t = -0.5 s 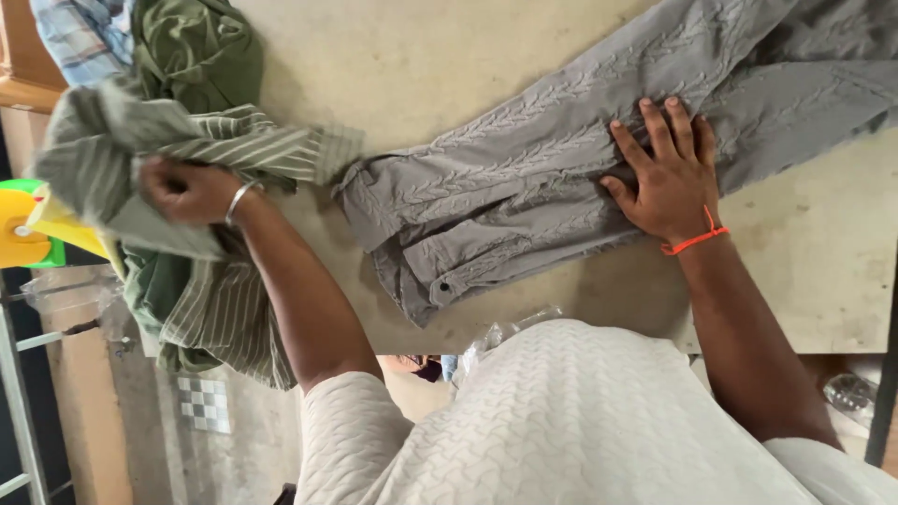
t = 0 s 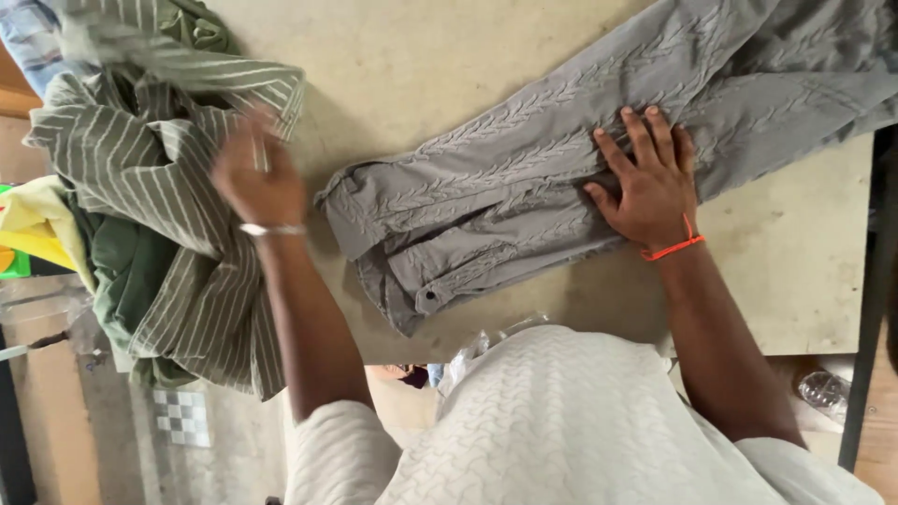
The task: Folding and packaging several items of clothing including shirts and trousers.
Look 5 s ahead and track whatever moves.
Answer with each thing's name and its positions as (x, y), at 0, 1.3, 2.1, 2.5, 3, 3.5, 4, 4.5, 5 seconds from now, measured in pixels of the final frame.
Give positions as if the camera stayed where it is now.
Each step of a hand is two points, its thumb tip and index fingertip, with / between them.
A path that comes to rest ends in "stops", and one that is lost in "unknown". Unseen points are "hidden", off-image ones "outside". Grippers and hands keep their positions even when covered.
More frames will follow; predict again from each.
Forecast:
grey cable-patterned shirt: (631, 140) (597, 141) (668, 147) (662, 120) (661, 146) (637, 150) (640, 153) (638, 133) (657, 124)
green shirt with white stripes: (175, 189) (212, 191) stops
left hand: (263, 128)/(266, 109) (371, 220)/(334, 219) (433, 211)/(398, 175) (658, 239)/(637, 118) (536, 238)/(507, 196) (579, 208)/(523, 156) (554, 179)/(533, 167) (540, 146)/(531, 145) (609, 166)/(596, 118)
right hand: (586, 185)/(599, 133) (588, 174)/(600, 133) (587, 199)/(587, 157) (614, 189)/(615, 148) (656, 180)/(675, 138) (699, 240)/(699, 226) (702, 237)/(705, 229) (699, 193)/(695, 182) (686, 180)/(752, 133)

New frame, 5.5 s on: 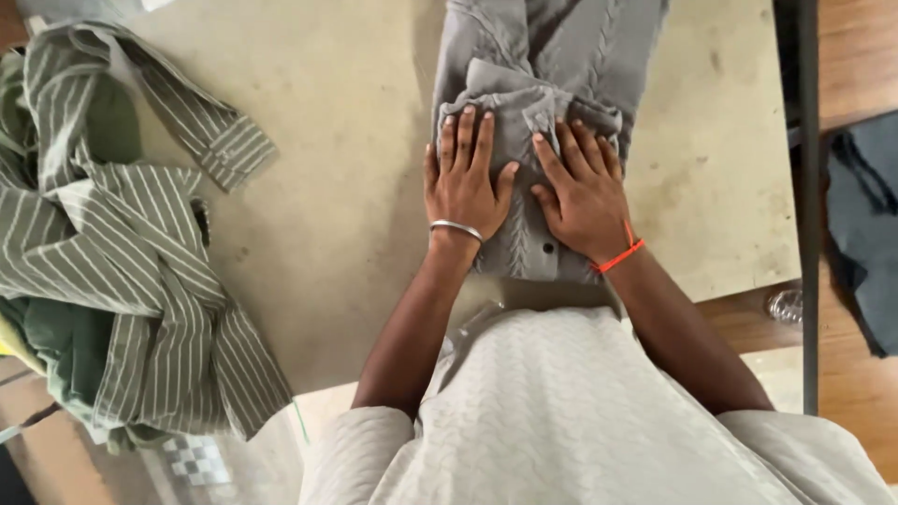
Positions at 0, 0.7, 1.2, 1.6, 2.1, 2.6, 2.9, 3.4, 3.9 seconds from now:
grey cable-patterned shirt: (543, 112) (519, 133) (516, 128) (518, 125) (512, 142) (516, 143) (510, 167) (528, 268) (535, 204)
left hand: (513, 165)/(486, 112) (521, 169)/(490, 114) (519, 142)/(489, 85) (495, 175)/(471, 123) (465, 329)/(464, 285) (464, 317)/(471, 295) (453, 350)/(460, 327) (462, 361)/(468, 337) (448, 126)/(456, 123)
right hand: (535, 185)/(539, 135) (569, 165)/(579, 123) (541, 140)/(533, 99) (572, 195)/(578, 147) (605, 309)/(597, 290) (616, 292)/(607, 287) (622, 318)/(612, 306) (704, 356)/(686, 328) (631, 135)/(624, 122)

